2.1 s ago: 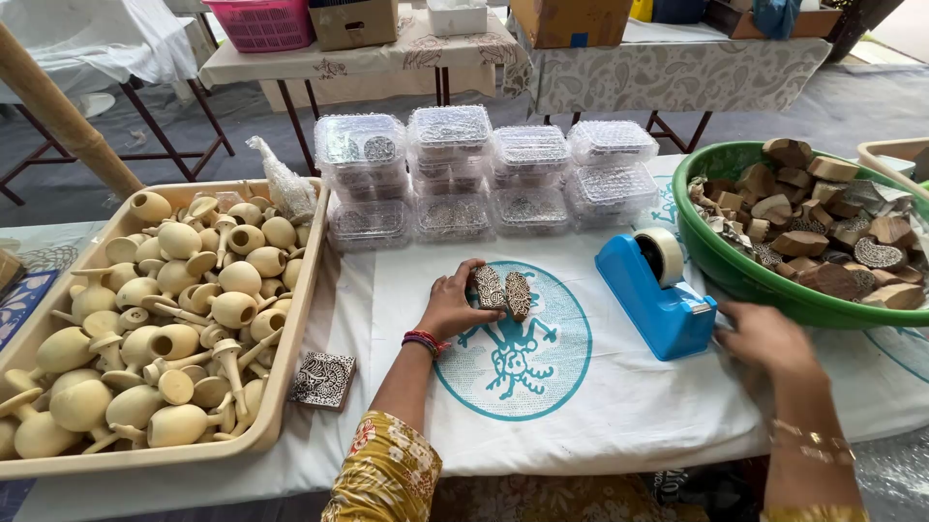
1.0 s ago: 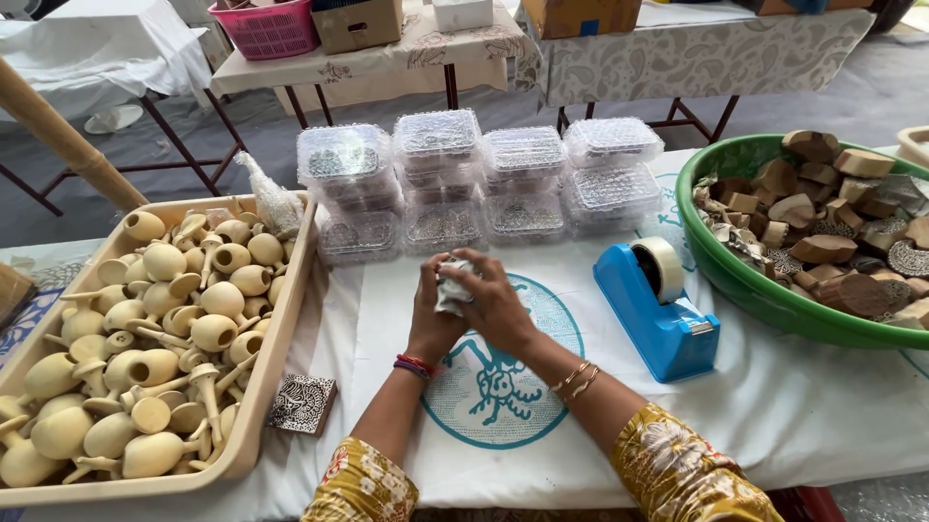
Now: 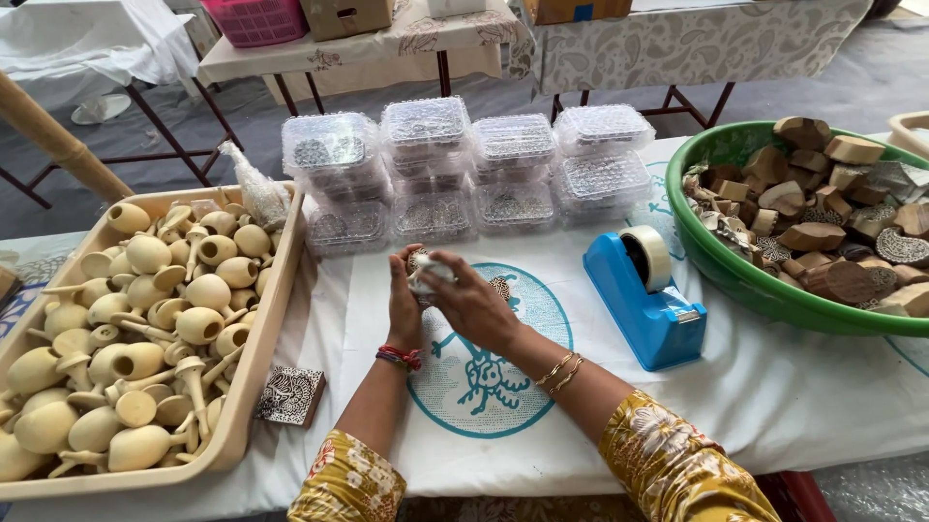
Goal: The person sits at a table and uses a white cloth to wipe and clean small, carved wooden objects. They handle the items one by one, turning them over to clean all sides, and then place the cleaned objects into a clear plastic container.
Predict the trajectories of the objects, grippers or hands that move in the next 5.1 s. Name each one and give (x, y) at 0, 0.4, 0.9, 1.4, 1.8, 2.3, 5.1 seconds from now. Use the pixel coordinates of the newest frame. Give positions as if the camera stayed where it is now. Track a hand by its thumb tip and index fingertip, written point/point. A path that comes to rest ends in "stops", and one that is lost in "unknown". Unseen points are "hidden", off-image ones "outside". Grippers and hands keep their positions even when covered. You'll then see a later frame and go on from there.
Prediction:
carved wooden printing block: (418, 273) (446, 290) (441, 289) (449, 294) (442, 294) (434, 288) (455, 267)
white wiping cloth: (428, 274) (445, 260) (449, 269) (456, 261) (447, 274) (438, 275) (462, 281)
left hand: (390, 260)/(422, 247) (414, 267)/(447, 256) (409, 270)/(439, 254) (423, 271)/(453, 258) (415, 270)/(445, 257) (403, 267)/(437, 255) outside/(433, 517)
right hand: (430, 298)/(422, 271) (451, 277)/(446, 262) (453, 276)/(449, 260) (458, 271)/(456, 255) (442, 290)/(433, 281) (437, 302)/(430, 289) (442, 286)/(444, 250)

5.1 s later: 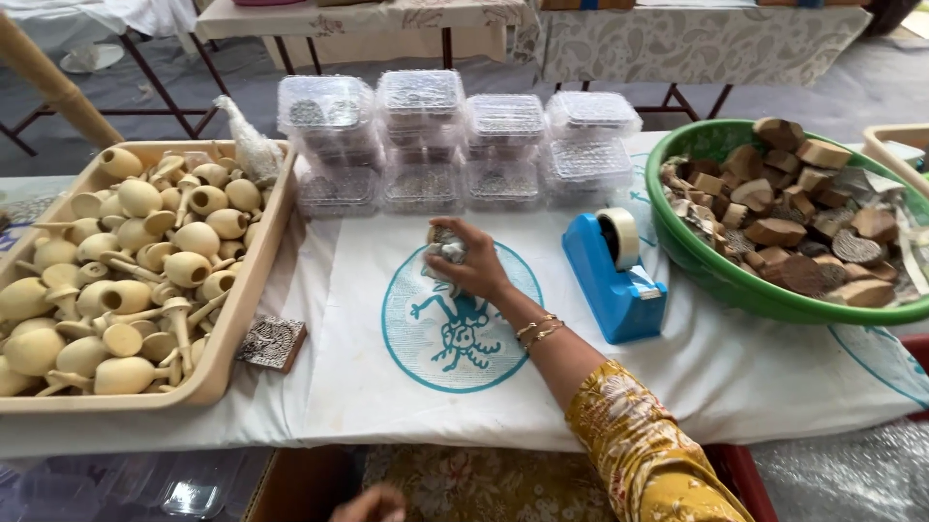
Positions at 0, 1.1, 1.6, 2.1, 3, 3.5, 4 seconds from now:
carved wooden printing block: (438, 242) (415, 255) (428, 265) (437, 270) (450, 247) (436, 259) (430, 250)
white wiping cloth: (444, 257) (406, 240) (421, 239) (426, 234) (472, 236) (451, 243) (443, 234)
left hand: (403, 496)/(400, 486) (409, 234)/(423, 223) (411, 234)/(428, 227) (410, 237)/(437, 234) (456, 293)/(428, 257) outside outside/(511, 507)
right hand: (424, 260)/(429, 225) (421, 258)/(418, 223) (437, 241)/(429, 219) (431, 240)/(421, 220) (454, 235)/(462, 233) (439, 250)/(443, 226) (434, 241)/(437, 216)

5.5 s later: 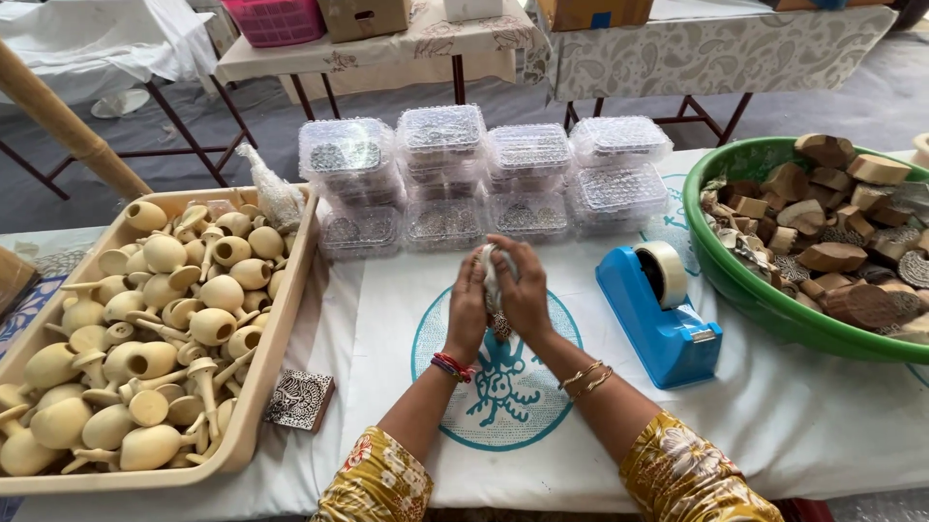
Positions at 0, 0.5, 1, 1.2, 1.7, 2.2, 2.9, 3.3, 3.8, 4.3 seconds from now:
carved wooden printing block: (489, 287) (468, 273) (446, 257) (469, 258) (477, 267) (473, 277) (473, 277) (471, 279) (474, 275) (481, 277)
white wiping cloth: (491, 268) (472, 262) (460, 271) (478, 252) (502, 253) (491, 259) (490, 259) (489, 262) (501, 259) (506, 263)
left hand: (472, 266)/(484, 247) (448, 256)/(461, 237) (436, 254)/(444, 234) (461, 257)/(464, 234) (491, 274)/(476, 252) (492, 273)/(481, 257) (489, 270)/(484, 250) (493, 272)/(488, 257) (499, 275)/(488, 256) (500, 277)/(490, 258)
right hand: (496, 254)/(488, 240) (478, 269)/(475, 247) (464, 282)/(463, 254) (485, 261)/(477, 241) (503, 248)/(499, 233) (484, 271)/(479, 259) (483, 280)/(481, 268) (482, 279)/(482, 268) (492, 268)/(496, 258) (493, 269)/(493, 258)

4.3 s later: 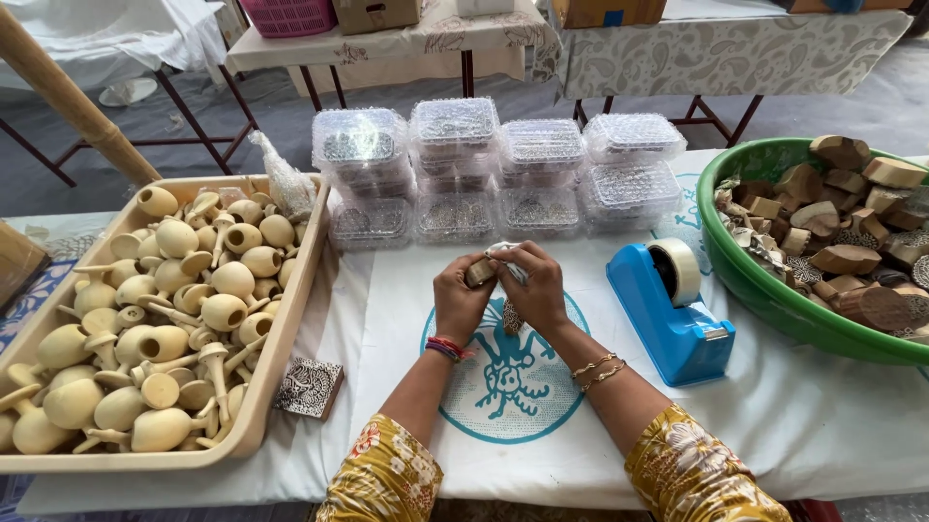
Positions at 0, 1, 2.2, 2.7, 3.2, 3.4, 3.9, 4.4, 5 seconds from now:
carved wooden printing block: (480, 271) (498, 271) (492, 271) (491, 270) (493, 269) (495, 266) (498, 258) (496, 267) (494, 275)
right hand: (493, 263)/(493, 252) (517, 235)/(510, 243) (508, 241)/(510, 250) (504, 247)/(513, 251) (508, 242)/(508, 252) (500, 247)/(506, 244) (521, 234)/(496, 250) (513, 239)/(513, 237) (506, 247)/(505, 237)

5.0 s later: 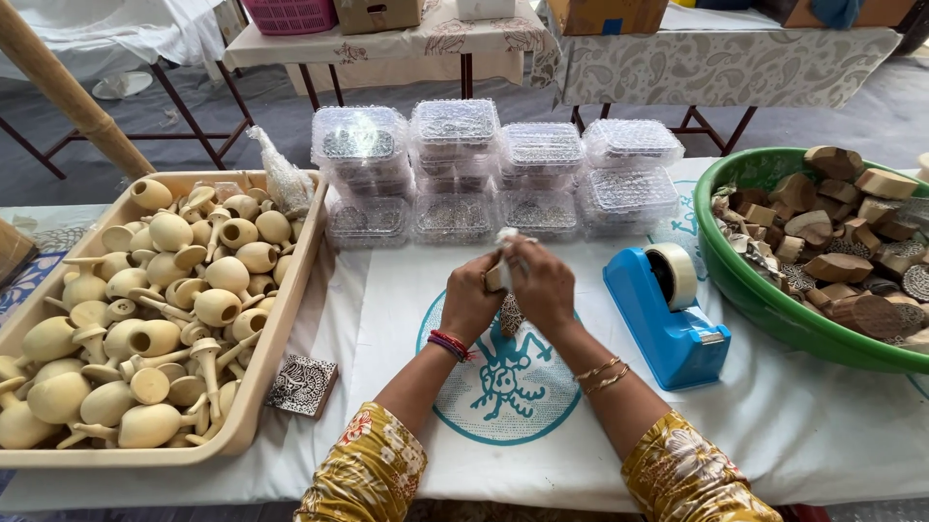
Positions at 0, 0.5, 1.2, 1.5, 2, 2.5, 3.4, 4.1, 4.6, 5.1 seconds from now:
carved wooden printing block: (496, 277) (500, 275) (495, 268) (496, 269) (495, 270) (493, 266) (493, 274) (505, 278) (495, 250) (489, 248)
white wiping cloth: (507, 245) (513, 247) (523, 264) (524, 264) (522, 267) (524, 265) (522, 262) (523, 262) (531, 273) (529, 260)
left hand: (504, 277)/(504, 264) (510, 272)/(508, 254) (516, 276)/(509, 249) (514, 278)/(511, 254) (511, 278)/(508, 254) (512, 279)/(508, 254) (514, 281)/(509, 255) (514, 283)/(511, 261) (518, 265)/(511, 246) (505, 254)/(501, 249)
right hand: (509, 249)/(508, 239) (513, 244)/(513, 237) (520, 247)/(507, 238) (518, 246)/(509, 248) (517, 246)/(506, 248) (514, 249)/(506, 249) (503, 265)/(506, 252) (500, 261)/(511, 253) (528, 239)/(511, 253) (541, 232)/(530, 233)

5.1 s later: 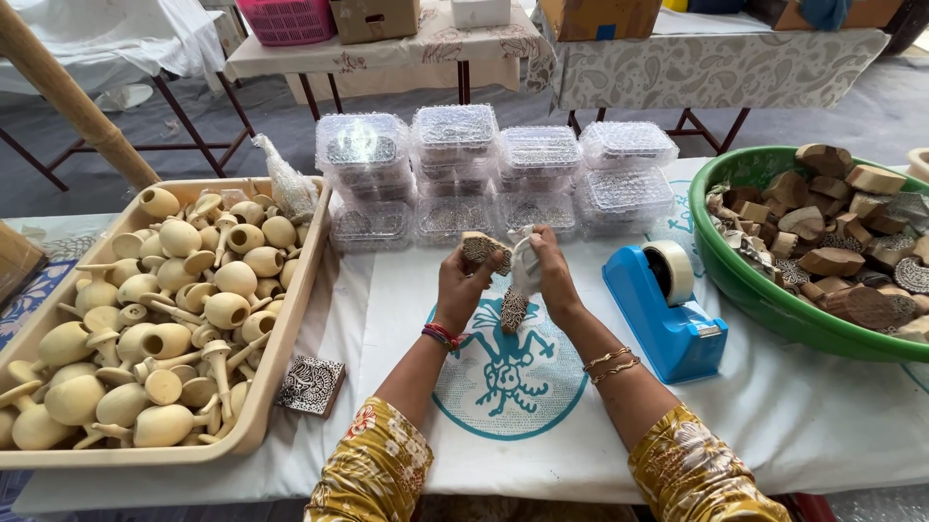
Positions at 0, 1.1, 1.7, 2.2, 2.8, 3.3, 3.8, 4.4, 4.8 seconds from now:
white wiping cloth: (524, 264) (507, 268) (494, 260) (507, 248) (497, 259) (511, 233) (500, 263) (498, 279) (499, 270)
left hand: (501, 258)/(496, 253) (493, 253)/(490, 255) (470, 245)/(479, 247) (471, 244)/(485, 258) (472, 252)/(488, 252) (496, 259)/(494, 238) (474, 255)/(482, 228) (471, 256)/(482, 231) (478, 257)/(490, 238)
right hand: (536, 236)/(525, 237) (497, 268)/(503, 257) (484, 270)/(486, 252) (498, 254)/(493, 248) (493, 254)/(488, 245) (520, 232)/(508, 233) (485, 266)/(484, 250) (484, 276)/(481, 260) (496, 250)/(490, 261)

